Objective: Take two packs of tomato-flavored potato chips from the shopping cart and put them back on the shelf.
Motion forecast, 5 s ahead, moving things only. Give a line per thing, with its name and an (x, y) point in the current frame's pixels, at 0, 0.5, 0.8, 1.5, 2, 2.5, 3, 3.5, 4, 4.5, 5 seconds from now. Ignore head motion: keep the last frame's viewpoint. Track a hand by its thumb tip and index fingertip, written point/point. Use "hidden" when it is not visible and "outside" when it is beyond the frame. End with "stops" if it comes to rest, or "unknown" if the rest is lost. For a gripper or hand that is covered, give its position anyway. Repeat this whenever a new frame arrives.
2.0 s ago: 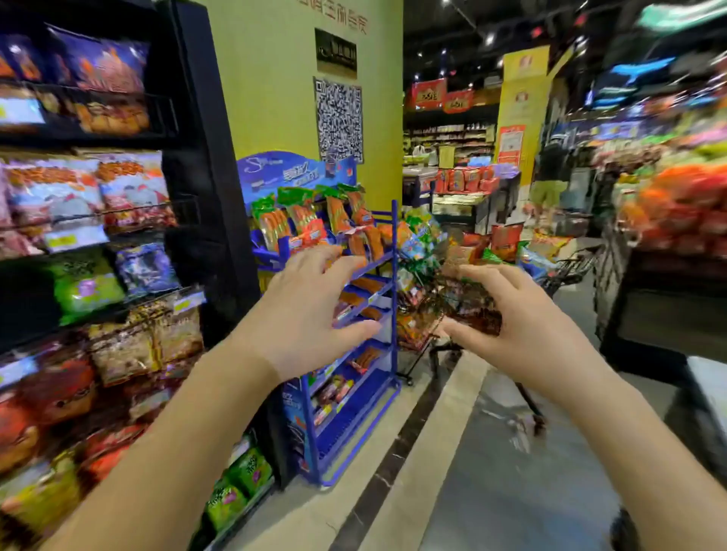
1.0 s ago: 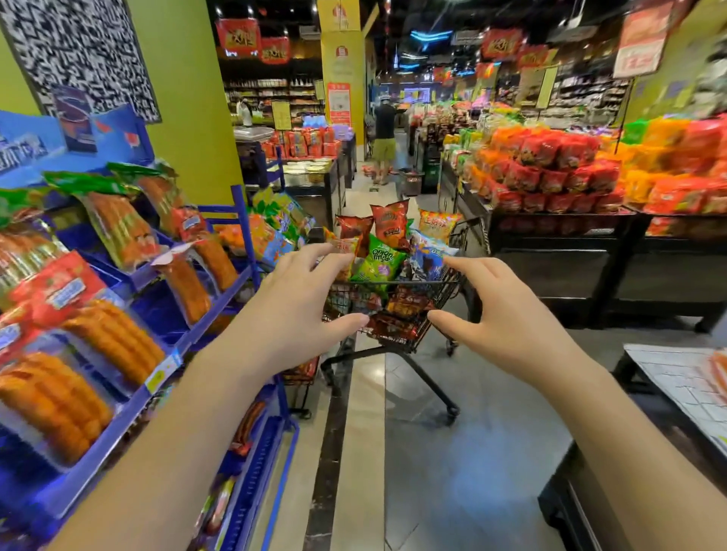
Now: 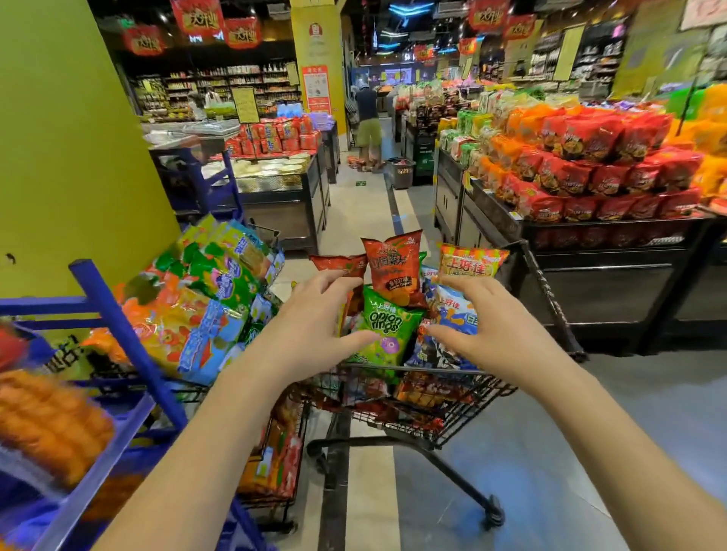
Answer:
red tomato potato chip bag: (394, 269) (394, 269) (394, 269) (394, 269) (391, 267) (390, 262) (391, 264) (391, 245) (389, 220) (379, 224) (369, 236)
red tomato potato chip bag: (342, 273) (342, 273) (342, 273) (342, 273) (342, 273) (338, 277) (344, 280) (340, 259) (326, 230) (317, 234) (303, 254)
left hand: (376, 330)/(360, 274) (345, 270)/(340, 243) (354, 263)/(348, 239) (357, 262)/(353, 245) (341, 267)/(339, 251) (326, 288)/(312, 271) (341, 282)/(331, 268) (338, 256)/(329, 248) (324, 217)/(317, 218) (309, 218)/(306, 220) (294, 240)/(285, 245)
right hand: (429, 324)/(441, 271) (380, 268)/(393, 240) (389, 260)/(400, 237) (391, 274)/(406, 256) (387, 275)/(405, 263) (385, 270)/(401, 257) (385, 269)/(402, 259) (383, 248)/(404, 245) (388, 217)/(403, 214) (380, 215)/(393, 218) (376, 228)/(374, 225)

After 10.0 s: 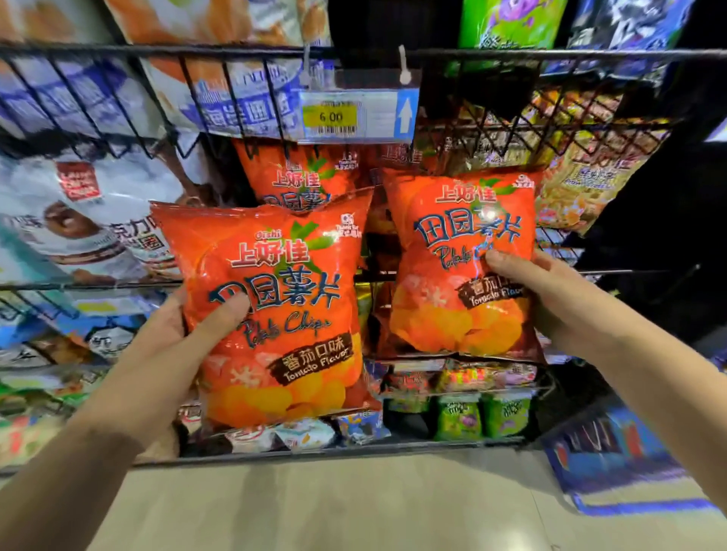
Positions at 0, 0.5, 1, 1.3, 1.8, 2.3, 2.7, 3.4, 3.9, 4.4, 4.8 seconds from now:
red tomato potato chip bag: (463, 264) (445, 208) (428, 188) (428, 195) (417, 207) (423, 208) (426, 199) stops
red tomato potato chip bag: (278, 312) (294, 301) (291, 288) (292, 292) (292, 304) (306, 303) (304, 290) (310, 228) (307, 214) stops
left hand: (246, 306)/(250, 273) (257, 287)/(264, 270) (258, 298)/(270, 262) (260, 310)/(273, 273) (256, 287)/(254, 276) (274, 320)/(275, 280) (281, 285)/(276, 257) (284, 273)/(262, 204) (296, 266)/(263, 209) (282, 229)/(255, 191) (283, 220)/(258, 202)
right hand: (485, 261)/(469, 251) (463, 192)/(448, 202) (442, 188)/(436, 179) (435, 207)/(440, 186) (424, 229)/(435, 201) (431, 236)/(447, 207) (418, 255)/(427, 217) (346, 261)/(355, 206) (329, 249)/(353, 202) (326, 239)/(350, 206) (328, 244)/(352, 213)

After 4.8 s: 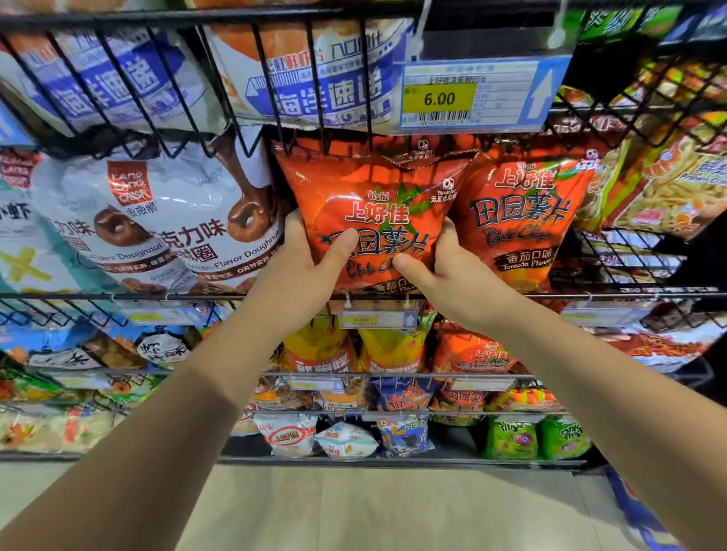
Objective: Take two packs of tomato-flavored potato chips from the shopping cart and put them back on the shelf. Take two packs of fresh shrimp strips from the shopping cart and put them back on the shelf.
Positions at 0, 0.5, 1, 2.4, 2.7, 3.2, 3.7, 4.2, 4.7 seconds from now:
red tomato potato chip bag: (375, 222) (370, 227) (396, 210) hidden hidden hidden hidden hidden hidden
left hand: (351, 228)/(318, 205) (349, 249)/(318, 225) (411, 342)/(380, 212) unknown
right hand: (398, 254)/(423, 216) (398, 272)/(416, 235) (521, 368)/(520, 255) unknown

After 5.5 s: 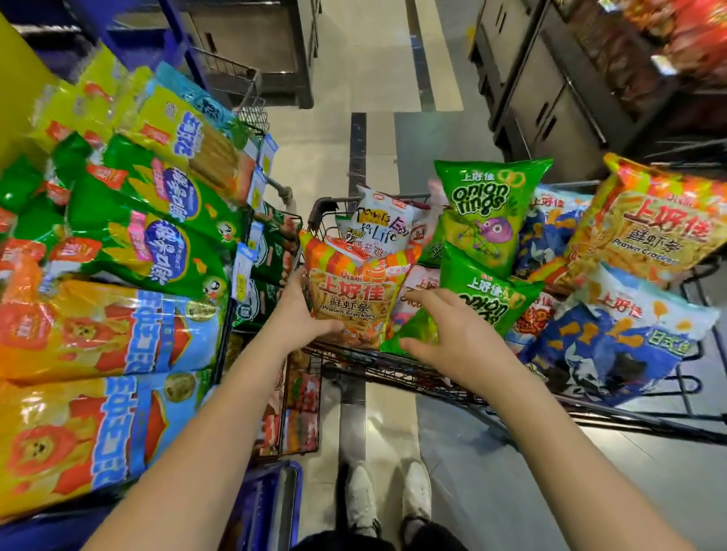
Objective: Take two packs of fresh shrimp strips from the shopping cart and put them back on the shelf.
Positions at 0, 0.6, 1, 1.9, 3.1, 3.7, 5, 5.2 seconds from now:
yellow-orange prawn cracker bag: (353, 290) (361, 272) (395, 214) (568, 194) (533, 129) (377, 170) hidden hidden
yellow-orange prawn cracker bag: (650, 229) (650, 229) (650, 229) (657, 231) (687, 143) (512, 131) hidden hidden
left hand: (349, 326)/(303, 269) (355, 296)/(327, 262) (403, 229)/(361, 203) (612, 196)/(537, 167) (572, 117)/(508, 102) (395, 170)/(329, 152) unknown
right hand: (399, 338)/(405, 288) (417, 326)/(425, 276) (480, 290)/(497, 240) (696, 262)/outside outside (585, 112)/(546, 93) unknown

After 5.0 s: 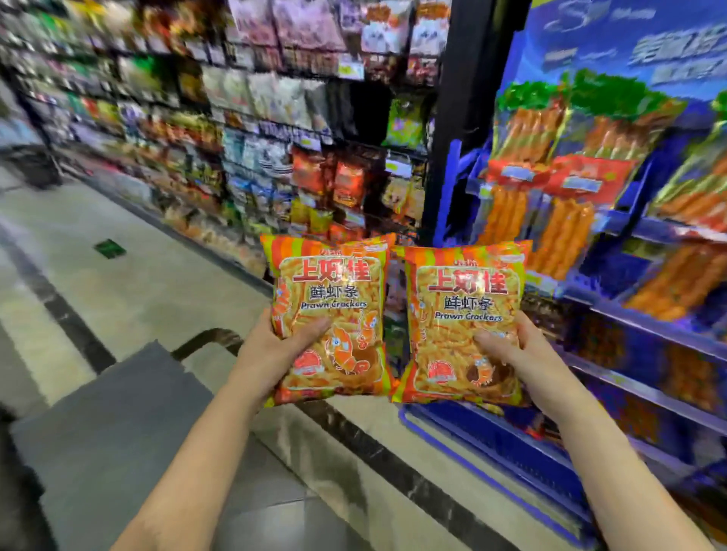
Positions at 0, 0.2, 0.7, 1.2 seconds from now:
yellow-orange prawn cracker bag: (329, 318) (263, 305) (255, 222) (288, 191)
yellow-orange prawn cracker bag: (463, 324) (386, 299) (344, 221) (349, 190)
left hand: (331, 320)/(308, 301) (265, 307)/(248, 292) (258, 217)/(245, 217) (285, 191)/(280, 187)
right hand: (476, 336)/(482, 311) (395, 308)/(406, 285) (350, 226)/(359, 215) (348, 195)/(366, 195)

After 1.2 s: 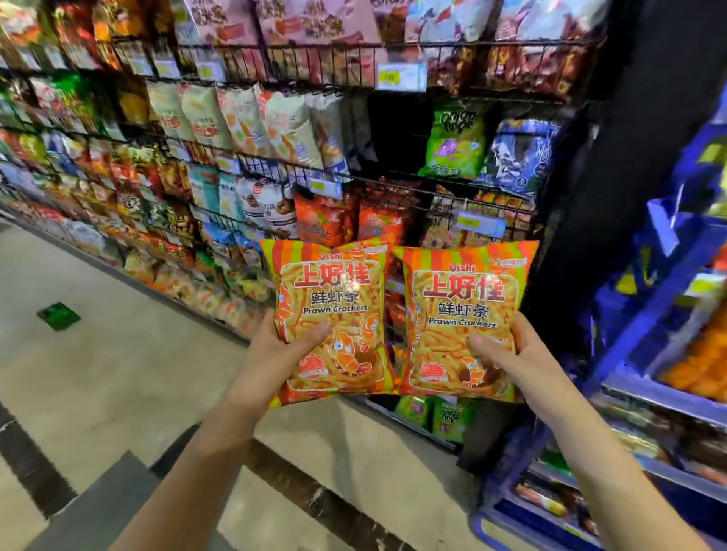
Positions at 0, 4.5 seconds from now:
yellow-orange prawn cracker bag: (331, 318) (408, 258)
yellow-orange prawn cracker bag: (463, 319) (458, 249)
left hand: (331, 327)/(311, 305) (400, 257)/(405, 246)
right hand: (471, 337)/(480, 309) (418, 269)/(438, 255)

